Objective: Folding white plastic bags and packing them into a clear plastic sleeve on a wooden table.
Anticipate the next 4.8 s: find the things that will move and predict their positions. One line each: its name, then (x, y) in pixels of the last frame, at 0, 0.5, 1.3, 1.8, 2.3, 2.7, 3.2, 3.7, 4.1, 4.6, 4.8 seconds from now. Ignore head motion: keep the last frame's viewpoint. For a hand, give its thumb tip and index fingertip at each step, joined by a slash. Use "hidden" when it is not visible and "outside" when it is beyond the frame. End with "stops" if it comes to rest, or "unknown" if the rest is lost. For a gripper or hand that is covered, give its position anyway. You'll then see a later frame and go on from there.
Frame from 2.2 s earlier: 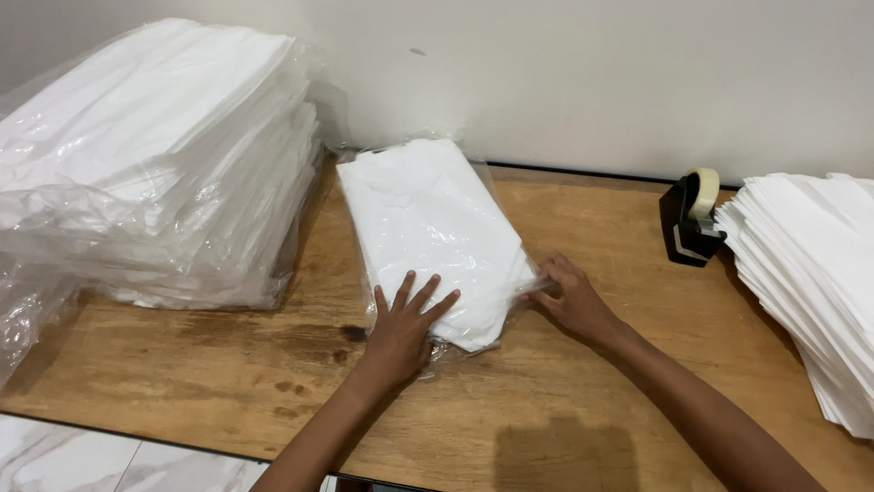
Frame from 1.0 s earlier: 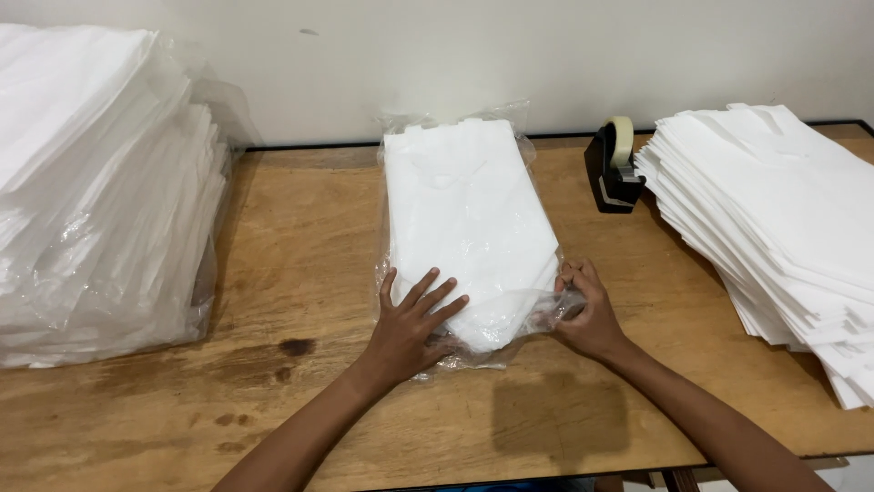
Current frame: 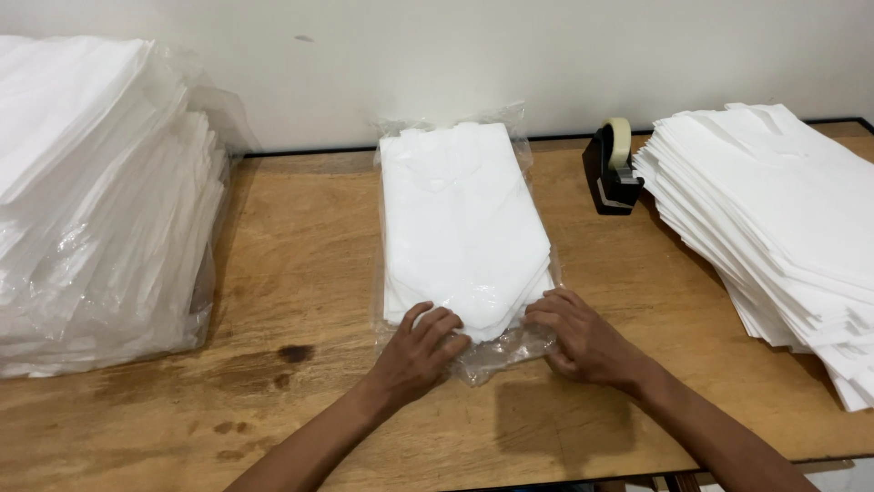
left hand: (449, 346)/(466, 338) (476, 372)/(478, 356) (487, 382)/(467, 346) (504, 396)/(465, 357) (491, 371)/(457, 343) (491, 378)/(456, 321) (490, 375)/(458, 336) (492, 375)/(463, 323) (483, 362)/(449, 311) (465, 354)/(452, 313) (473, 364)/(451, 310)
right hand: (543, 343)/(526, 320) (540, 340)/(537, 319) (575, 352)/(537, 324) (512, 357)/(506, 344) (501, 367)/(505, 326) (494, 370)/(508, 315) (489, 366)/(509, 316) (488, 354)/(506, 304) (492, 358)/(504, 308) (522, 342)/(520, 339) (518, 355)/(525, 344)

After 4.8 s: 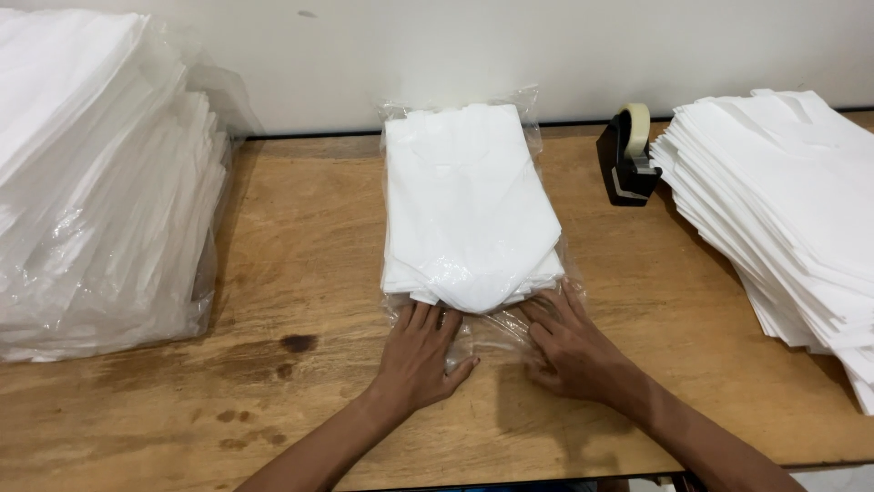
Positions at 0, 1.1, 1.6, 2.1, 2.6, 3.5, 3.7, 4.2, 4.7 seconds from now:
left hand: (480, 359)/(458, 302) (489, 372)/(456, 321) (493, 377)/(457, 323) (486, 374)/(460, 326) (454, 347)/(455, 342) (447, 327)/(446, 326) (445, 345)/(446, 329) (421, 327)/(428, 335) (421, 303)/(422, 322)
right hand: (526, 350)/(534, 339) (512, 348)/(513, 310) (517, 348)/(516, 309) (520, 338)/(522, 329) (526, 334)/(525, 327) (517, 305)/(519, 307) (521, 312)/(524, 311) (556, 317)/(552, 308) (559, 299)/(552, 293)

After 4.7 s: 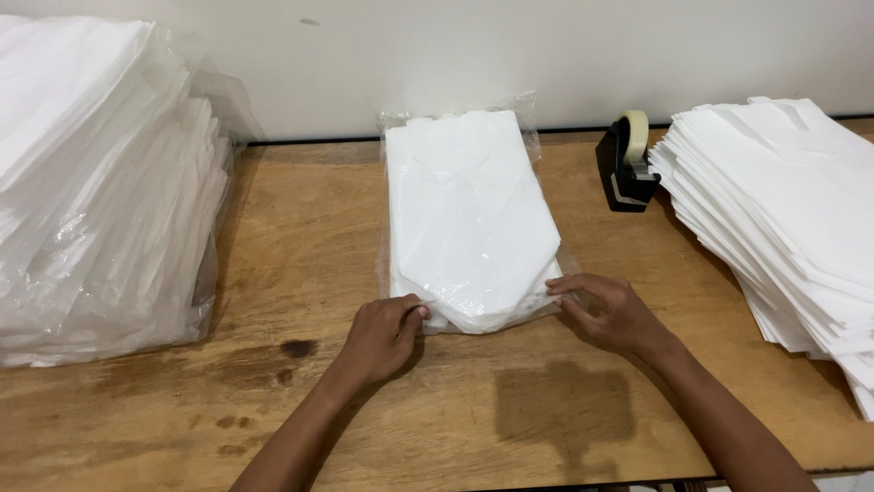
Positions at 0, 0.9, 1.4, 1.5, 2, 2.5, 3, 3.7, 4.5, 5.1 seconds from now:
black tape dispenser: (625, 163) (625, 163) (625, 163) (625, 163) (625, 163) (625, 163) (625, 163) (623, 170) (602, 190) (606, 193)
left hand: (420, 309)/(422, 327) (422, 317)/(425, 284) (477, 335)/(496, 303) (489, 333)/(496, 300) (494, 333)/(495, 294) (535, 325)/(543, 290) (537, 318)/(545, 279) stops
right hand: (558, 304)/(551, 299) (551, 275)/(549, 276) (551, 268)/(547, 272) (549, 266)/(549, 264) (558, 281)/(560, 273) (554, 266)/(561, 263) (575, 246)/(586, 243) (598, 204)/(645, 193) (617, 198)/(619, 198) (619, 195)/(616, 199)

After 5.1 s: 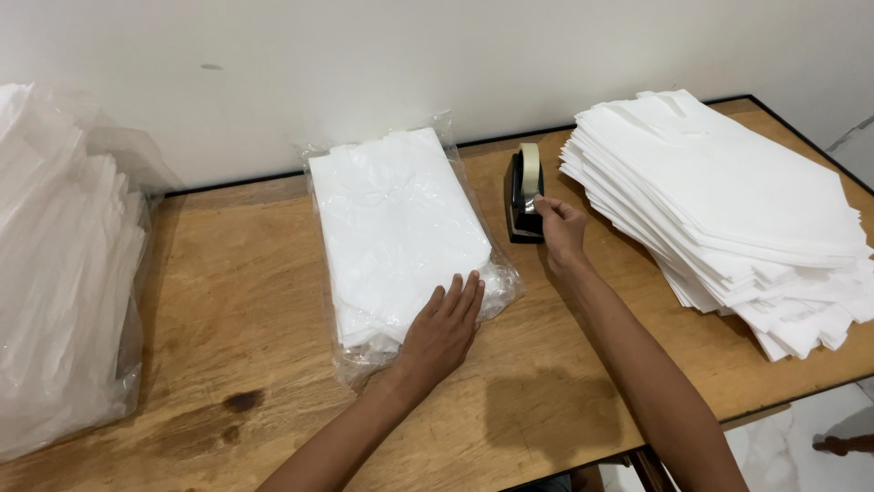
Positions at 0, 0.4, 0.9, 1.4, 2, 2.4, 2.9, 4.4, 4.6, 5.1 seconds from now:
piece of clear tape: hidden hidden hidden hidden hidden hidden hidden (535, 217) (534, 226) (502, 262)
right hand: (537, 196)/(536, 200) (538, 201)/(539, 207) (540, 205)/(535, 210) (540, 209)/(545, 218) (536, 218)/(543, 225) (531, 221)/(534, 228) (533, 216)/(535, 221) (530, 218)/(541, 220) (530, 225)/(539, 224) (503, 264)/(500, 259)

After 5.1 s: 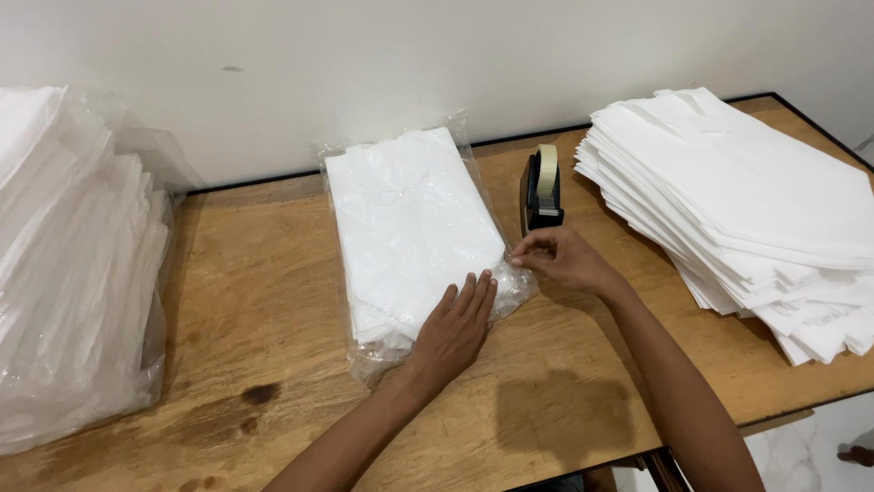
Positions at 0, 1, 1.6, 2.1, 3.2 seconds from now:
piece of clear tape: (515, 260) (495, 269) (487, 272) (486, 268) (491, 266)
right hand: (516, 262)/(512, 257) (498, 269)/(497, 268) (490, 268)/(490, 265) (487, 268)/(487, 265) (511, 281)/(486, 262)

